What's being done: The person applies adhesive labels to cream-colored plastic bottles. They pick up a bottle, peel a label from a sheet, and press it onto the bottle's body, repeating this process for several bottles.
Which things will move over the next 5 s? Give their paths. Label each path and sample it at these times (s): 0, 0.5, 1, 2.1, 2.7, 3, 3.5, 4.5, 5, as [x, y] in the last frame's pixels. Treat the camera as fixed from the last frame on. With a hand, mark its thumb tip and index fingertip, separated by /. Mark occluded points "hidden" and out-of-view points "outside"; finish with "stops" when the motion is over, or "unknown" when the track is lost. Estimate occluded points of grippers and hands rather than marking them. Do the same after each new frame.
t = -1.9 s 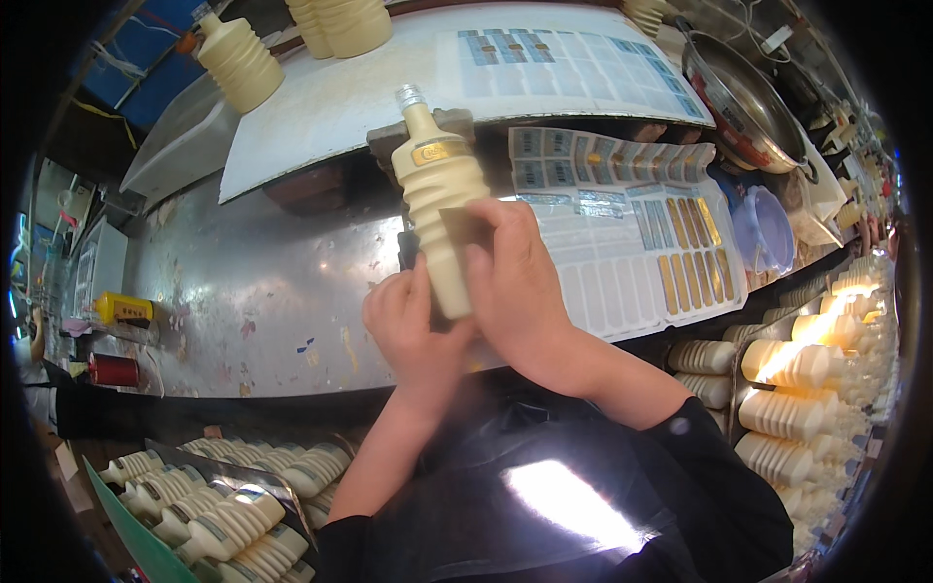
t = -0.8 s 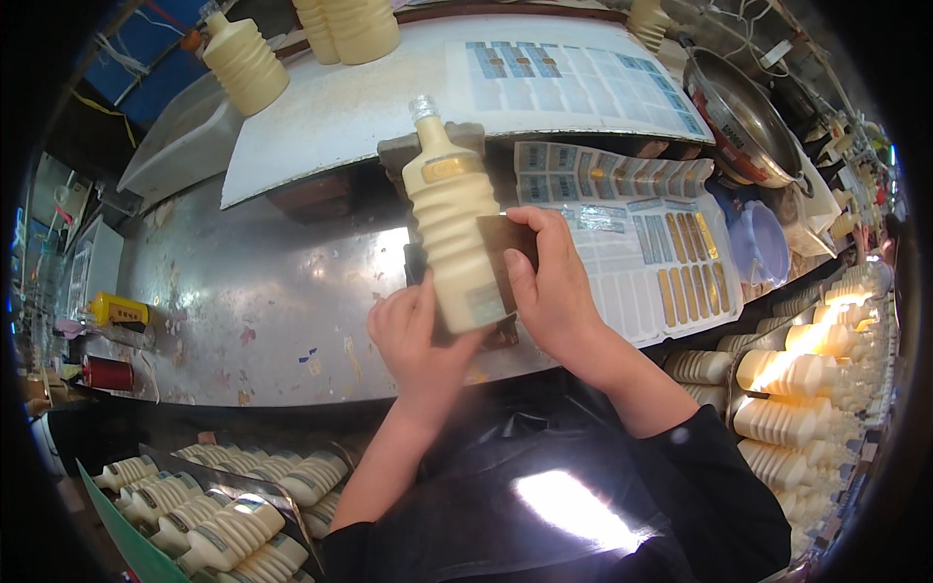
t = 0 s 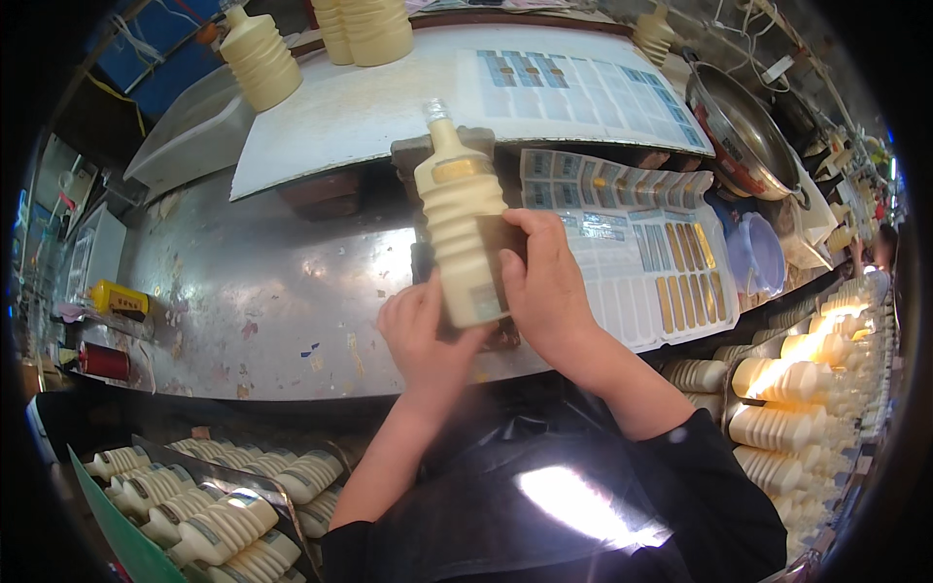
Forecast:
cream ribbed bottle: [465, 220] [458, 227] [441, 231] [448, 224] [456, 223] [452, 226] [447, 233] [448, 251] [464, 237]
brown scraper card: [500, 243] [524, 251] [482, 249] [527, 286] [510, 283] [500, 281] [504, 304] [494, 191] [502, 190]
left hand: [483, 321]/[437, 268] [452, 296]/[424, 260] [480, 317]/[415, 260] [466, 315]/[414, 260] [466, 308]/[427, 264] [465, 315]/[420, 271] [460, 308]/[399, 260] [406, 183]/[408, 180] [391, 193]/[407, 183]
right hand: [504, 255]/[508, 213] [528, 259]/[536, 221] [495, 266]/[498, 225] [534, 292]/[541, 277] [490, 357]/[476, 336] [513, 303]/[500, 283] [511, 304]/[514, 280] [500, 182]/[505, 166] [408, 248]/[386, 212]

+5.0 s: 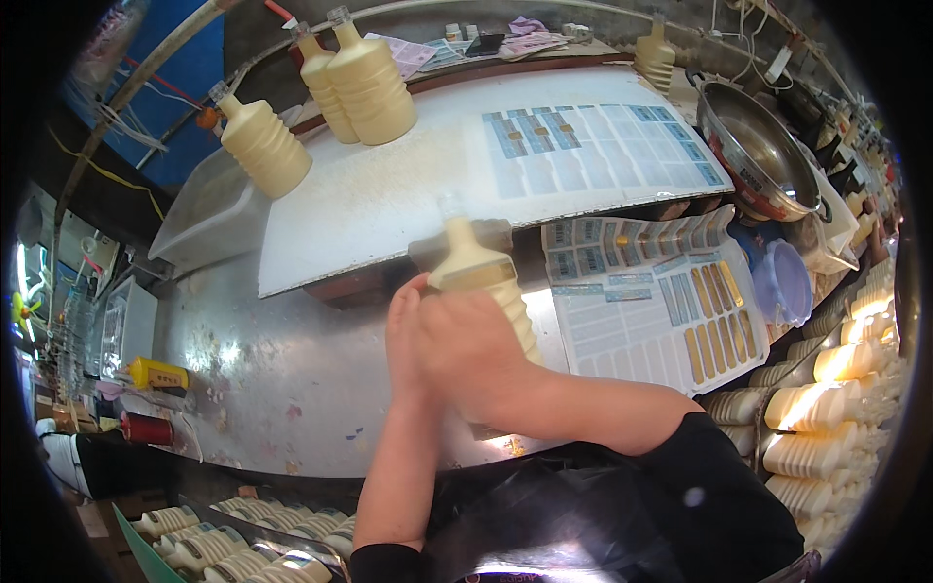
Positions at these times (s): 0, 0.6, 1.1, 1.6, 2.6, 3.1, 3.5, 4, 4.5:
cream ribbed bottle: [493, 309] [483, 334] [477, 357] [466, 432] hidden outside hidden hidden hidden
brown scraper card: [523, 275] [531, 270] [524, 284] [523, 287] [429, 266] [531, 249] [486, 279] [553, 334] [573, 316]
left hand: [415, 289]/[429, 276] [435, 278]/[446, 267] [467, 297]/[459, 276] [499, 531]/[501, 537] unknown
right hand: [437, 352]/[412, 321] [532, 266]/[535, 247] [525, 280]/[515, 254] [526, 271]/[514, 244] [420, 254]/[409, 234] [529, 232]/[518, 217] [506, 279]/[473, 246] [570, 328]/[532, 312] [590, 313]/[557, 292]

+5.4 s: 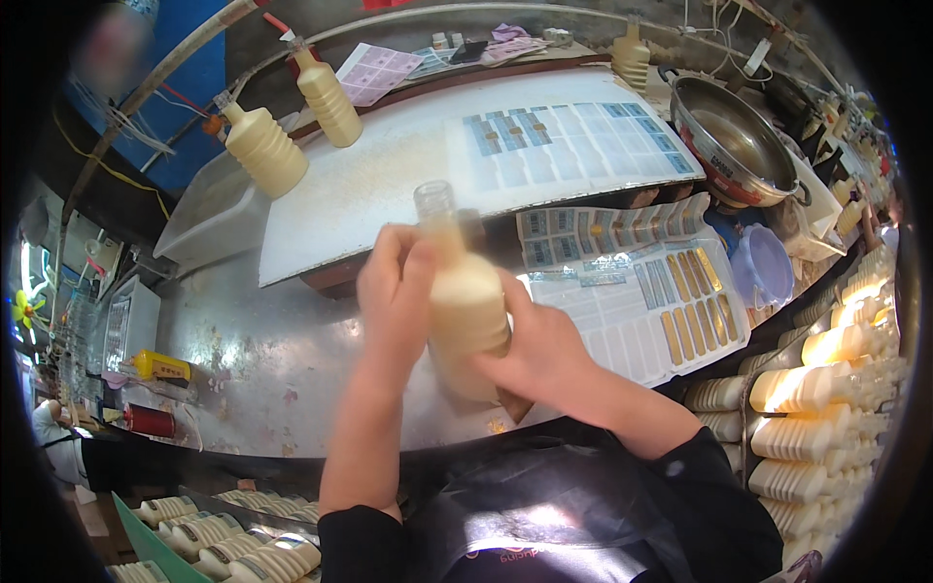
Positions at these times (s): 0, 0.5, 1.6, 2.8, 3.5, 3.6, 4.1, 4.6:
brown scraper card: [515, 402] [541, 338] [620, 364] hidden [552, 358] [534, 329] [513, 318] [506, 315]
cream ribbed bottle: [466, 313] [470, 299] [458, 296] [461, 304] stops
gold label strip: [672, 338] [672, 338] [672, 338] [652, 369] [485, 286] [461, 268] [454, 262] [453, 260]
left hand: [440, 245]/[432, 243] [472, 330]/[432, 301] [533, 384]/[536, 349] [594, 401]/[603, 381] [474, 285]/[474, 283] [446, 272]/[444, 271] [433, 273]/[421, 277] [425, 276]/[415, 281]
right hand: [470, 358]/[490, 265] [490, 298]/[485, 280] [620, 319]/[620, 302] [646, 390]/[643, 383] [508, 307]/[497, 283] [488, 275]/[485, 278] [478, 258]/[487, 263] [472, 259]/[486, 267]

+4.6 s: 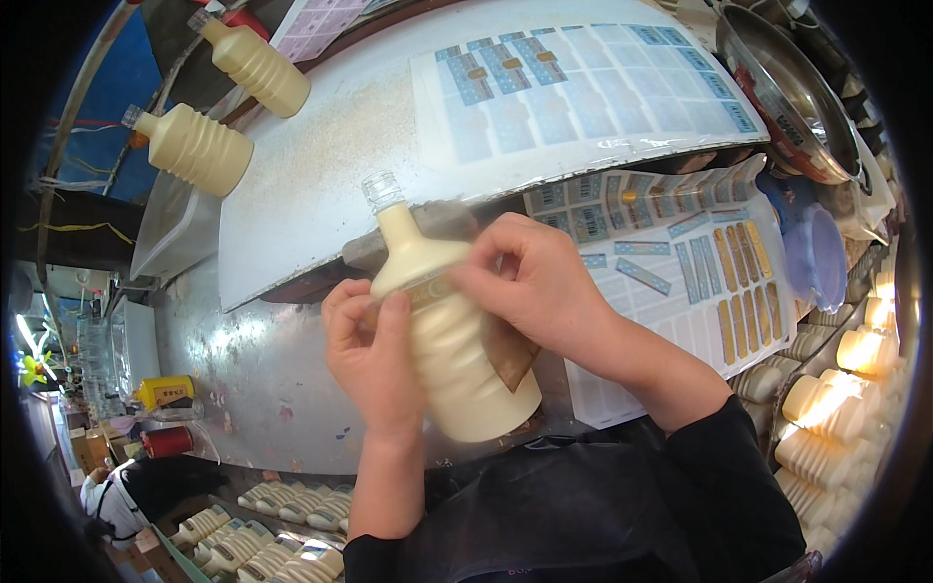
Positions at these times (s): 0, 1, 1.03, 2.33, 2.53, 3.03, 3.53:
brown scraper card: [510, 351] [518, 345] [518, 345] [522, 341] [525, 337] [527, 342] [518, 346]
left hand: [397, 298]/[386, 306] [417, 296]/[387, 271] stops
right hand: [458, 276]/[480, 278] [451, 275]/[459, 253] [451, 275]/[459, 253] [459, 264]/[454, 252] [461, 262]/[455, 248] [459, 274]/[463, 249] [451, 276]/[464, 250]

